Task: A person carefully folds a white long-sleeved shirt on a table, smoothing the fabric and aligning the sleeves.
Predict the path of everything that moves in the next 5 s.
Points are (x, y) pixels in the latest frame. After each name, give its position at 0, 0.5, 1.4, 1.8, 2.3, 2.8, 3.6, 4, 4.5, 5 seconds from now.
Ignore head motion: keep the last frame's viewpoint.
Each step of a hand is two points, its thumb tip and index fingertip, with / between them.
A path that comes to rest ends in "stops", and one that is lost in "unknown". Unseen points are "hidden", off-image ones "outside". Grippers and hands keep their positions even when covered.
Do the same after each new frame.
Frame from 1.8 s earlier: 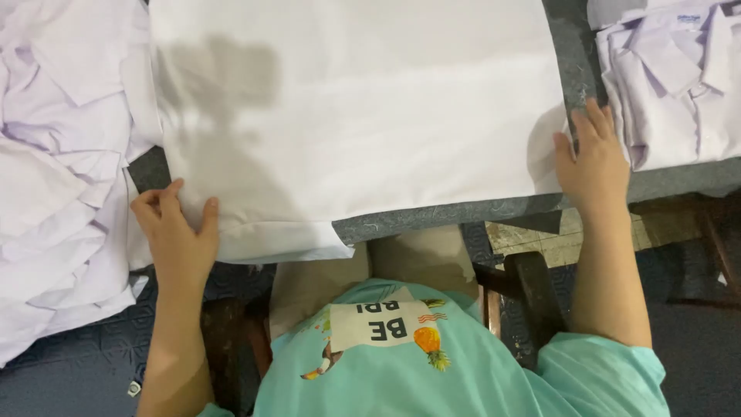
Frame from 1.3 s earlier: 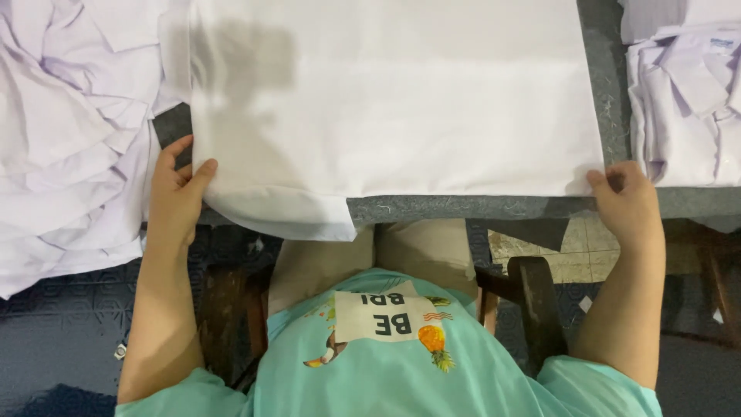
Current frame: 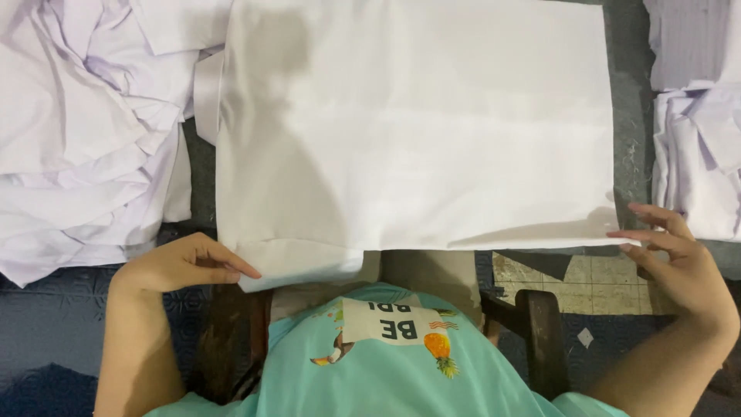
white shirt with crest and red patch: (415, 122) (419, 82) (419, 86) (421, 90) (420, 94) (421, 95) (423, 97) (422, 97) (421, 99) (421, 89)
left hand: (238, 280)/(256, 277) (216, 76)/(234, 51) (222, 118)/(221, 133) (231, 117)/(232, 127) (232, 129)/(232, 139) (228, 137)/(225, 143) (223, 141)/(226, 149) (223, 137)/(226, 144) (225, 135)/(227, 142) (219, 130)/(204, 115)
right hand: (628, 249)/(614, 236) (614, 139)/(611, 152) (626, 162)/(625, 171) (624, 151)/(621, 160) (616, 152)/(621, 161) (617, 150)/(620, 159) (617, 153)/(621, 164) (618, 155)/(619, 166) (619, 159)/(623, 167) (623, 153)/(644, 153)

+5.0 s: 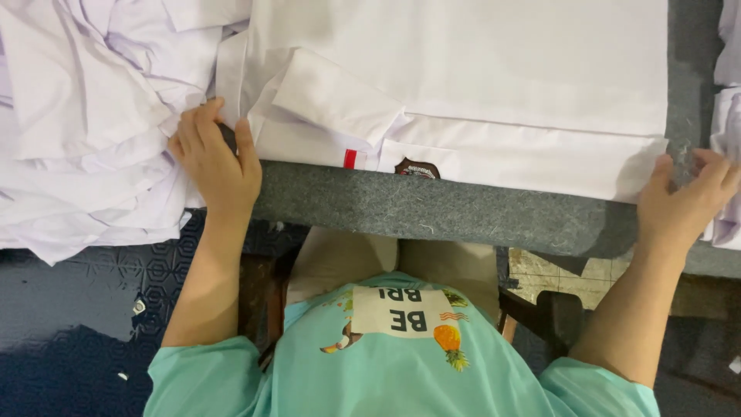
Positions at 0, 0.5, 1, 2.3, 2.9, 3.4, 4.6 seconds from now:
left hand: (239, 121)/(224, 104) (408, 175)/(422, 148) (331, 146)/(319, 129) (317, 59)/(312, 102) (270, 107)/(255, 79) (266, 117)/(253, 131) (364, 137)/(357, 93)
right hand: (668, 157)/(693, 158) (410, 183)/(419, 142) (589, 165)/(618, 137) (441, 140)/(454, 85) (432, 129)/(434, 95) (368, 12)/(394, 10) (492, 157)/(500, 123)

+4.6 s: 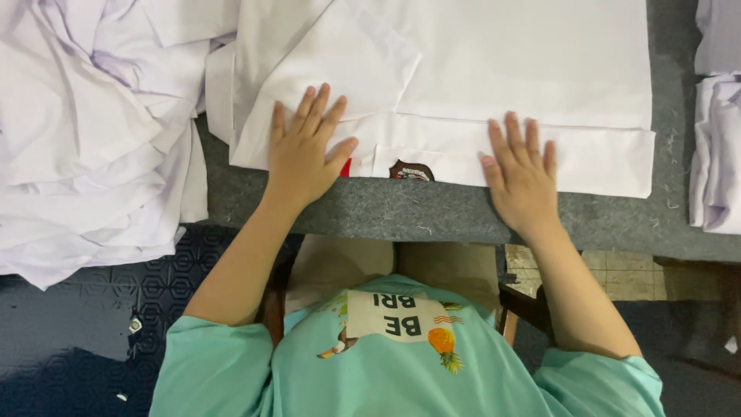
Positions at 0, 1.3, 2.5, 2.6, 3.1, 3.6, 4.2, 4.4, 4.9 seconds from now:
white shirt with crest and red patch: (442, 83) (442, 83) (429, 97) (430, 97) (427, 100) (426, 111) (428, 109) stops
left hand: (355, 143)/(346, 100) (259, 116)/(252, 106) (227, 162)/(226, 166) (234, 158)/(229, 162) (230, 172)/(224, 164) (225, 182)/(231, 182) (408, 215)/(420, 179) (408, 215)/(413, 169) (400, 215)/(405, 173)
right hand: (483, 157)/(489, 122) (689, 152)/(679, 151) (640, 182)/(646, 195) (636, 177)/(642, 192) (630, 187)/(640, 192) (620, 203)/(638, 203) (633, 163)/(643, 143) (635, 159)/(640, 155) (620, 155)/(630, 142)

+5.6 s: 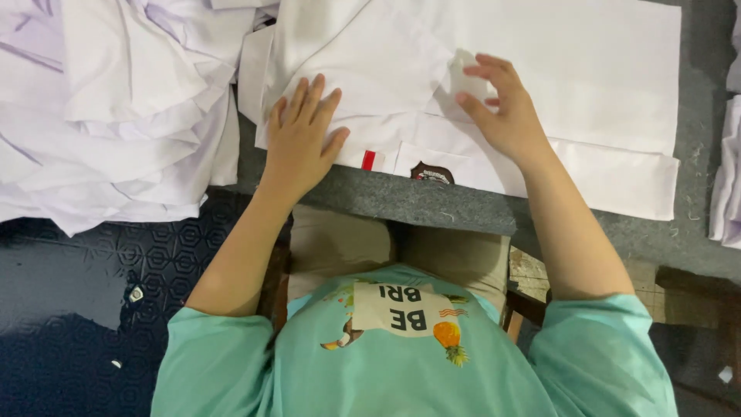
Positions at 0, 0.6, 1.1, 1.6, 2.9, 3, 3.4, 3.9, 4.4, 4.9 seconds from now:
left hand: (344, 129)/(338, 93) (389, 137)/(382, 91) (381, 138)/(365, 88) (315, 73)/(337, 79) (340, 111)/(332, 48) (338, 112)/(332, 48) (357, 104)/(337, 48) (385, 137)/(378, 95) (274, 144)/(264, 133) (257, 144)/(258, 146)
right hand: (461, 94)/(464, 73) (412, 29)/(427, 37) (407, 21)/(421, 28) (391, 97)/(388, 98) (408, 135)/(411, 104) (411, 133)/(413, 100) (447, 134)/(444, 113) (540, 144)/(569, 117) (674, 181)/(679, 187) (660, 215)/(668, 217)

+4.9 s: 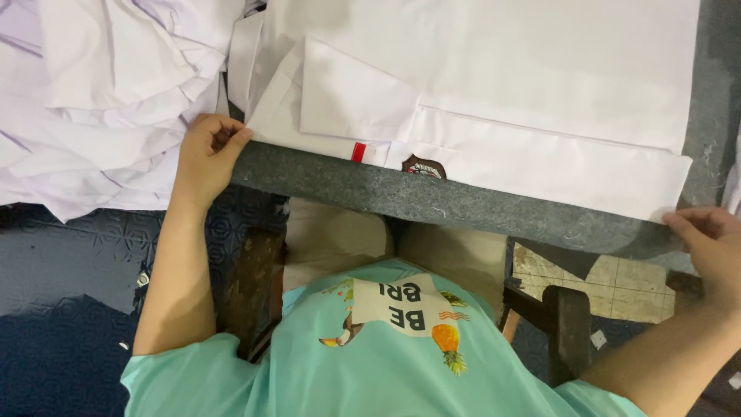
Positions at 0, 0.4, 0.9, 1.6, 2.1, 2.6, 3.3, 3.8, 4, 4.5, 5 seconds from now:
left hand: (247, 131)/(248, 133) (258, 129)/(252, 131) (251, 135)/(253, 140) (254, 125)/(240, 108) (403, 83)/(381, 80) (398, 73)/(379, 73) (438, 159)/(442, 109) (322, 130)/(321, 101) (343, 113)/(342, 86) (379, 114)/(366, 68) (376, 122)/(363, 76)
right hand: (669, 213)/(677, 216) (663, 214)/(661, 209) (671, 201)/(665, 208) (671, 196)/(683, 195) (662, 147)/(681, 153) (668, 149)/(685, 156) (476, 178)/(486, 137) (664, 175)/(706, 156) (588, 155)/(635, 116) (395, 148)/(408, 100) (380, 182)/(379, 136)

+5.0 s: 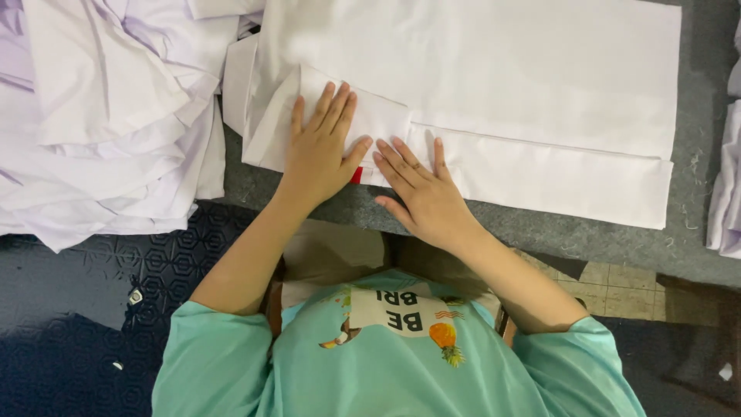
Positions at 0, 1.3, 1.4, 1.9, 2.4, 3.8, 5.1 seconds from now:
white shirt with crest and red patch: (459, 98) (453, 98) (453, 99) (455, 94) (461, 120) stops
left hand: (370, 141)/(355, 97) outside outside outside (291, 95)/(291, 91) (277, 79)/(263, 45) (284, 24)/(285, 11)
right hand: (376, 202)/(373, 156) (669, 16)/(682, 4) (673, 10)/outside (700, 12)/(706, 10) (678, 137)/(671, 122) (652, 120)/(674, 114) (661, 84)/(678, 66)

